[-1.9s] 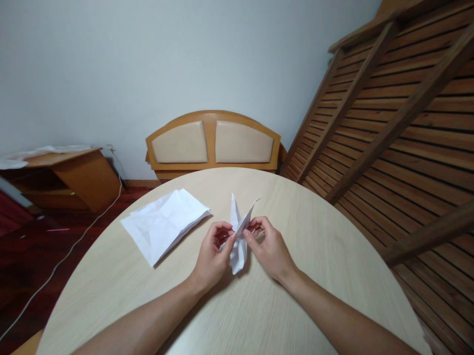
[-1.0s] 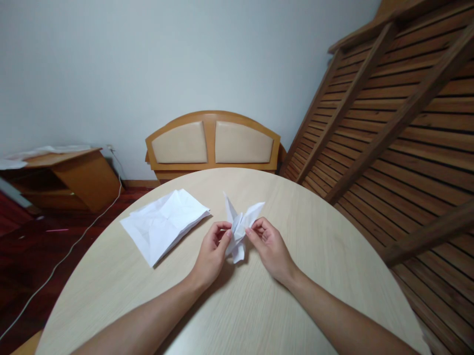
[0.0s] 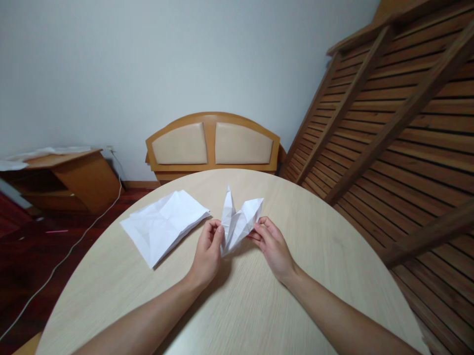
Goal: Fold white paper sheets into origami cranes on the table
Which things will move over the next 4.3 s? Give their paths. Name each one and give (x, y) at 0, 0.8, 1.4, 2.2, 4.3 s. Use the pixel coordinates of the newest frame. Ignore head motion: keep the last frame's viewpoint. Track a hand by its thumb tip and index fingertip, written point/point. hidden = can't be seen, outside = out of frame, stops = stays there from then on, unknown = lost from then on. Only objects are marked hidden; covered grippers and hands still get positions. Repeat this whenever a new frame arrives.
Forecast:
creased white paper sheet: (238, 225) (241, 220) (240, 226) (236, 227) (168, 213)
left hand: (224, 226)/(224, 230) (212, 217)/(210, 223) (218, 220)/(216, 226) (208, 221)/(205, 226) (157, 188)/(144, 194)
right hand: (253, 221)/(257, 228) (263, 221)/(258, 219) (264, 219)/(258, 218) (280, 212)/(266, 206) (252, 227)/(240, 241)

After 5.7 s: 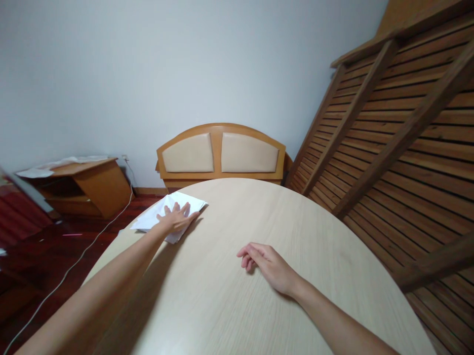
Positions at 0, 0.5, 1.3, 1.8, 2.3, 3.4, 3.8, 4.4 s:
creased white paper sheet: (172, 213) (172, 214) (166, 217) (166, 217) (166, 217) (166, 215) (166, 215) (207, 223)
stack of white paper sheets: (170, 219) (171, 219) (153, 227) stops
left hand: (198, 212)/(189, 203) (194, 213)/(187, 203) (230, 251)/(232, 233) (230, 250)/(232, 233) (230, 250)/(232, 233) (201, 230)/(192, 218) (198, 227)/(189, 217) (233, 255)/(233, 234)
right hand: (244, 244)/(239, 260) (245, 241)/(240, 253) (245, 248)/(245, 231) unknown

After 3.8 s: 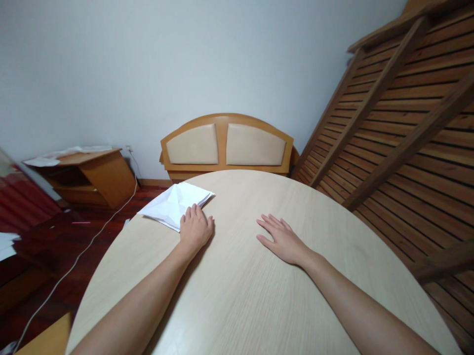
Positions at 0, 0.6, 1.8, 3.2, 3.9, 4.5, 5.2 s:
creased white paper sheet: (178, 203) (221, 211) (269, 265) (251, 253) (251, 241) (248, 236) (247, 232)
left hand: (209, 216)/(200, 206) (247, 244)/(246, 223) (262, 274)/(257, 238) (242, 241)/(240, 223) (242, 268)/(251, 240) (227, 279)/(241, 251) (222, 226)/(217, 211)

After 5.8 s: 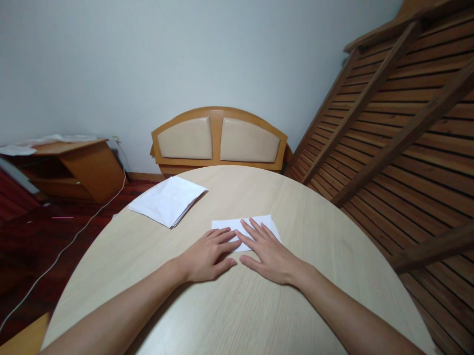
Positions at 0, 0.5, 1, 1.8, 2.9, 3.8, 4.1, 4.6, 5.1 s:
creased white paper sheet: (244, 232) (242, 232) (247, 218) (247, 248) (244, 261) (246, 242) (246, 235) (246, 233) (239, 235)
left hand: (234, 263)/(244, 243) (230, 246)/(234, 246) (235, 233)/(230, 215) (231, 233)/(231, 233) (236, 237)/(232, 238) (232, 234)/(231, 235) (231, 229)/(227, 231) (234, 235)/(229, 218) (229, 248)/(236, 248)
right hand: (241, 259)/(234, 231) (250, 251)/(239, 237) (259, 224)/(253, 229) (256, 230)/(247, 229) (251, 232)/(247, 230) (253, 235)/(255, 221) (257, 230)/(267, 219) (260, 225)/(259, 227) (255, 249)/(247, 250)

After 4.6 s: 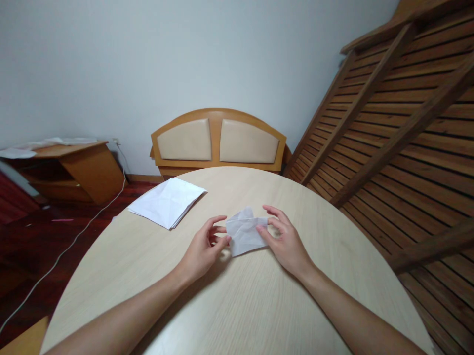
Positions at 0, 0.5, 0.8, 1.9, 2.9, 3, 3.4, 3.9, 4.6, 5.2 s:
creased white paper sheet: (244, 233) (238, 235) (239, 240) (241, 234) (236, 235) (236, 235) (233, 231) (231, 232) (233, 234) (246, 234)
left hand: (232, 235)/(227, 219) (228, 248)/(234, 248) (227, 251)/(238, 240) (224, 236)/(230, 235) (232, 250)/(234, 250) (230, 249)/(238, 240) (234, 253)/(244, 246) (233, 247)/(238, 246) (228, 243)/(234, 243) (221, 231)/(224, 232)
right hand: (259, 225)/(257, 227) (254, 249)/(246, 250) (261, 245)/(251, 249) (262, 229)/(258, 228) (261, 238)/(263, 246) (259, 237)/(261, 242) (242, 263)/(235, 235) (247, 251)/(236, 240) (250, 245)/(242, 244) (265, 225)/(263, 214)

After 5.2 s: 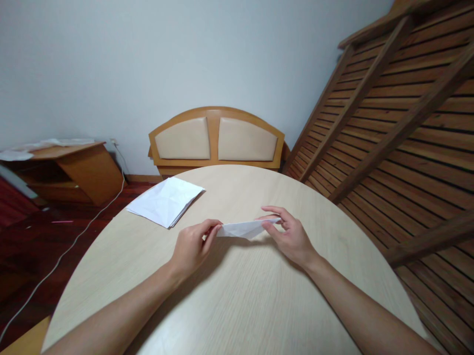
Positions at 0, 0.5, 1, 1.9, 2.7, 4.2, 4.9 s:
creased white paper sheet: (243, 230) (241, 235) (242, 223) (239, 234) (238, 234) (236, 230) (235, 238)
left hand: (218, 227)/(222, 229) (231, 240)/(236, 241) (231, 228)/(224, 222) (225, 235)/(225, 228) (228, 246)/(235, 237) (234, 252)/(240, 239) (230, 257)/(234, 235)
right hand: (262, 221)/(260, 210) (257, 228)/(252, 224) (252, 226)/(250, 220) (247, 244)/(247, 229) (250, 255)/(235, 248) (246, 250)/(241, 229) (248, 246)/(241, 229)

